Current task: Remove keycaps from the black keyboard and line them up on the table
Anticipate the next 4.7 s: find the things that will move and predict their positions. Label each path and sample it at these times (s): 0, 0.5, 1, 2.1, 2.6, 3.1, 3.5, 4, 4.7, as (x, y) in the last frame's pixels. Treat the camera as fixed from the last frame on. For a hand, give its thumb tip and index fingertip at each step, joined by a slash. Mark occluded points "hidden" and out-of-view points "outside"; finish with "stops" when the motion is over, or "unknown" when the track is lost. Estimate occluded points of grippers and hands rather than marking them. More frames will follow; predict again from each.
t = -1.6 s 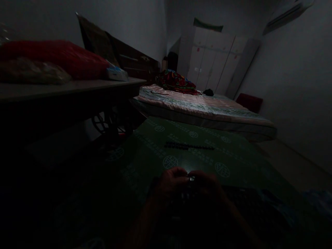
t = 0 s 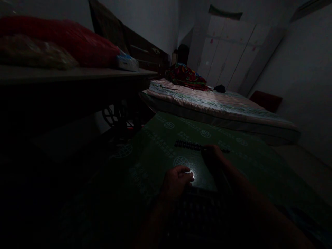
wire keycap puller: hidden hidden (247, 178) (223, 182) (224, 179) (229, 178) (235, 180) (239, 182) hidden
black keycap: hidden hidden hidden hidden hidden hidden hidden (225, 189) (214, 186)
left hand: (193, 174)/(191, 172) (193, 175)/(192, 172) (202, 180)/(200, 174) (210, 200)/(212, 198) (209, 199)/(213, 196) (209, 200)/(214, 198) (214, 196)/(216, 195) (217, 192)/(212, 184) (216, 195)/(211, 180)
right hand: (205, 152)/(202, 150) (205, 152)/(202, 150) (248, 165)/(233, 171) (217, 196)/(214, 196) (216, 187)/(214, 193) (219, 185)/(218, 193) (226, 182)/(224, 187) (228, 183)/(223, 185) (215, 199)/(207, 188)

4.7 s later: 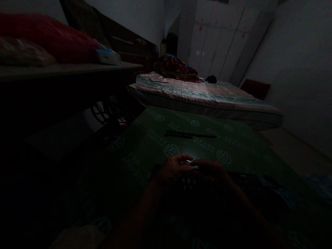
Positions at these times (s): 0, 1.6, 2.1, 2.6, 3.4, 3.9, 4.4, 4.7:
black keycap: (193, 163) hidden (194, 137) stops
left hand: (194, 169)/(192, 160) (185, 159)/(183, 158) (185, 160)/(184, 159) (185, 160)/(184, 159) (185, 160)/(184, 160) (189, 162)/(188, 161) (197, 173)/(198, 170) (196, 176)/(199, 175)

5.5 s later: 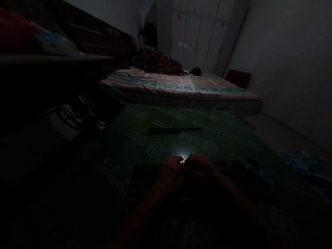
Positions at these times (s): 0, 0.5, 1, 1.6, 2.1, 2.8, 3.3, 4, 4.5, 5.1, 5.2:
wire keycap puller: (194, 157) (196, 154) (200, 154) (206, 152) hidden hidden hidden hidden hidden hidden hidden
black keycap: hidden hidden hidden (191, 159) (179, 164) (185, 134) (183, 134) stops
left hand: (181, 175)/(186, 169) (183, 175)/(188, 171) (185, 171)/(188, 170) (181, 166)/(178, 162) (175, 167)/(171, 164) (163, 155)/(162, 157) (166, 157)/(165, 159) (168, 159)/(167, 161) (169, 161)/(168, 163) stops
right hand: (186, 169)/(186, 169) (188, 162)/(188, 166) (194, 158)/(193, 161) (197, 156)/(194, 157) (178, 171)/(175, 166) (187, 136)/(185, 136) (185, 135)/(183, 134) (185, 135)/(183, 133) (184, 135)/(183, 133) (184, 131)/(184, 132) (189, 126)/(188, 132)

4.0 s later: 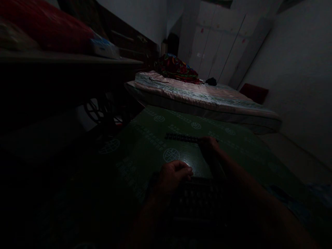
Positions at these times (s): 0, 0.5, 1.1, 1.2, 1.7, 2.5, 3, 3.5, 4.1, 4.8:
wire keycap puller: hidden hidden hidden hidden (241, 166) (223, 168) (221, 166) (229, 163) (236, 169) hidden
black keycap: hidden hidden hidden hidden hidden hidden hidden hidden (220, 178) (207, 171)
left hand: (192, 169)/(189, 170) (192, 171)/(190, 172) (193, 171)/(191, 173) (193, 171)/(191, 173) (202, 176)/(199, 178) (211, 187)/(209, 188) (210, 186)/(206, 183) (212, 187)/(210, 188) (215, 181)/(212, 177) (206, 174)/(200, 170)
right hand: (201, 144)/(199, 141) (201, 144)/(199, 141) (203, 140)/(201, 140) (209, 136)/(206, 141) (235, 161)/(226, 167) (217, 182)/(214, 181) (215, 178)/(212, 181) (221, 167)/(221, 174) (224, 174)/(218, 177) (204, 177)/(199, 171)

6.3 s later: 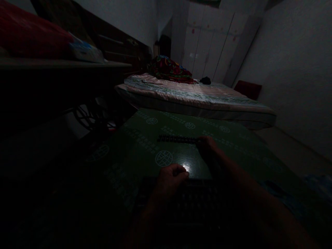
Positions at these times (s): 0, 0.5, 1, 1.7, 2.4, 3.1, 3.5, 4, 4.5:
wire keycap puller: hidden hidden hidden (222, 171) (220, 167) (228, 167) (234, 168) hidden hidden
black keycap: hidden hidden hidden hidden hidden hidden (219, 178) (205, 178) (201, 167)
left hand: (188, 174)/(187, 174) (190, 174)/(189, 174) (202, 184)/(202, 183) (207, 190)/(209, 186) (206, 189)/(211, 184) (208, 188)/(211, 186) (210, 185)/(212, 183) (206, 185)/(200, 174) (195, 173)/(191, 167)
right hand: (198, 144)/(196, 141) (212, 135)/(207, 141) (222, 178)/(218, 180) (215, 183)/(213, 186) (211, 179)/(211, 181) (217, 170)/(217, 174) (221, 172)/(219, 177) (213, 184)/(205, 180) (201, 172)/(197, 168)

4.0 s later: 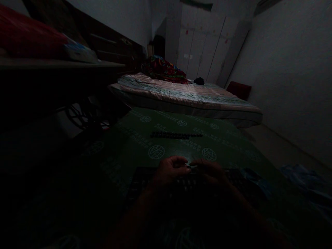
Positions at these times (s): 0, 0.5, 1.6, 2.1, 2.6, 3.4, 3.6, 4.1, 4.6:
black keycap: (189, 165) (188, 157) (190, 139) (190, 139) stops
left hand: (190, 171)/(187, 163) (181, 162)/(179, 158) (175, 169)/(176, 167) (174, 169)/(176, 168) (177, 166)/(177, 166) (196, 175)/(198, 173) (197, 175)/(199, 175) stops
right hand: (196, 170)/(190, 168) (187, 161)/(185, 159) (192, 140)/(190, 140) (191, 140)/(190, 138) (207, 133)/(204, 138) (207, 165)/(204, 168) (205, 166)/(203, 168) (202, 170)/(202, 171) (203, 163)/(203, 167)

